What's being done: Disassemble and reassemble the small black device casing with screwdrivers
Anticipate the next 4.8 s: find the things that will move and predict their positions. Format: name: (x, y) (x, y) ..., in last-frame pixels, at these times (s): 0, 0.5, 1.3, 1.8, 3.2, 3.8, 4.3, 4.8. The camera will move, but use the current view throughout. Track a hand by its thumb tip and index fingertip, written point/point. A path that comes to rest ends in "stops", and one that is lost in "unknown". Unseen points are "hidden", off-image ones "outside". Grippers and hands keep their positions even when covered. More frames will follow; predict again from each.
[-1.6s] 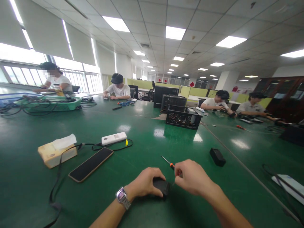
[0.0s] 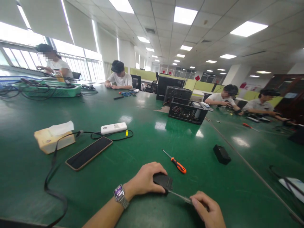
small black device casing: (163, 181) (163, 176) (162, 177) (162, 176) (162, 168) (166, 168) (164, 168) (168, 180)
clear-handled screwdriver: (188, 200) (186, 199) (186, 196) (185, 195) (186, 189) (176, 186) (178, 185) (181, 185)
left hand: (168, 195)/(168, 176) (167, 192)/(169, 176) (163, 191)/(167, 174) (160, 188)/(166, 172) (162, 179)/(164, 166) (164, 181)/(166, 166) (162, 178)/(164, 164) (164, 179)/(164, 174)
right hand: (191, 197)/(190, 204) (191, 200)/(191, 209) (189, 200)/(184, 201) (184, 199)/(182, 195) (187, 198)/(185, 188) (174, 209)/(170, 187) unknown

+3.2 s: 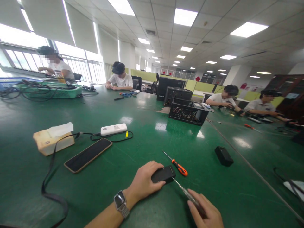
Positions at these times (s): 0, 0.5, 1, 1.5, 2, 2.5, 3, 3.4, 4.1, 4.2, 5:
small black device casing: (163, 175) (167, 174) (165, 175) (169, 188) (166, 178) (199, 152) (199, 154) (200, 154) (204, 153) (203, 153) (208, 144)
clear-handled screwdriver: (188, 195) (177, 192) (179, 191) (180, 190) stops
left hand: (162, 183)/(165, 170) (164, 185)/(167, 170) (163, 182)/(165, 167) (165, 183)/(165, 178) (153, 164)/(153, 167) (157, 167)/(156, 170) (158, 170)/(157, 172) (158, 169)/(157, 172) (159, 170)/(157, 175) stops
right hand: (189, 204)/(187, 192) (175, 215)/(171, 191) unknown

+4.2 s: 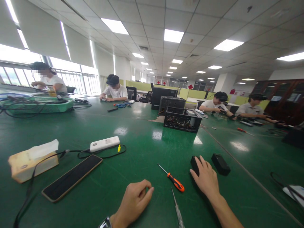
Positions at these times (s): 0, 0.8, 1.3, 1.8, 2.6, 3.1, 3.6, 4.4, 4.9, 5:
small black device casing: (196, 165) (200, 157) stops
small black device casing: (220, 164) (220, 164) (224, 164) (180, 157) (155, 191) stops
orange and black screwdriver: (172, 179) (172, 179) (172, 179) (172, 179) (172, 179) (176, 170) (174, 171) stops
left hand: (152, 188)/(150, 195) (151, 189)/(150, 194) (151, 190)/(150, 196) (151, 186)/(150, 190) (155, 206)/(151, 169) (155, 200)/(151, 167) (158, 201)/(156, 171) (154, 196)/(152, 185) (155, 200)/(157, 183) (156, 200)/(157, 183)
right hand: (194, 169)/(196, 159) (192, 170)/(193, 167) (226, 167)/(233, 165) (191, 167)/(191, 156) (170, 204)/(164, 183) (180, 174)/(177, 171) stops

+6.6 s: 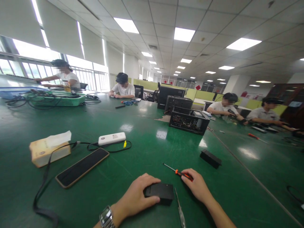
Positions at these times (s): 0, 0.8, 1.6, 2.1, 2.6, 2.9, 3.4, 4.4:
small black device casing: (159, 193) (159, 192) (159, 192) (159, 191) (158, 186) (158, 188) (160, 191) (160, 191)
orange and black screwdriver: (180, 174) (180, 173) (180, 174) (181, 175) (184, 169) (186, 168) (188, 176) (186, 176)
left hand: (159, 201)/(161, 184) (160, 201)/(161, 184) (160, 200)/(161, 186) (157, 198)/(159, 185) (156, 192)/(158, 179) (156, 195)/(159, 182) (157, 199)/(159, 185) (158, 198)/(159, 185)
right hand: (183, 177)/(181, 175) (183, 177)/(181, 175) (183, 177)/(181, 175) (184, 178)/(186, 178) (191, 168)/(189, 167) (194, 168)/(192, 165) (195, 171)/(195, 170) (190, 170)/(193, 174)

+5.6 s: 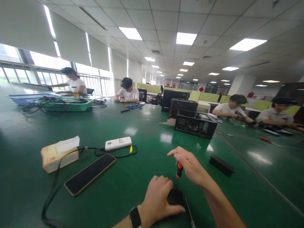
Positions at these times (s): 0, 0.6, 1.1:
orange and black screwdriver: (179, 173) (187, 167) (186, 165)
left hand: (187, 213)/(172, 194) (189, 207)/(176, 192) (186, 207)/(174, 190)
right hand: (176, 154)/(168, 157) (187, 149)/(188, 157) (188, 144)/(188, 153)

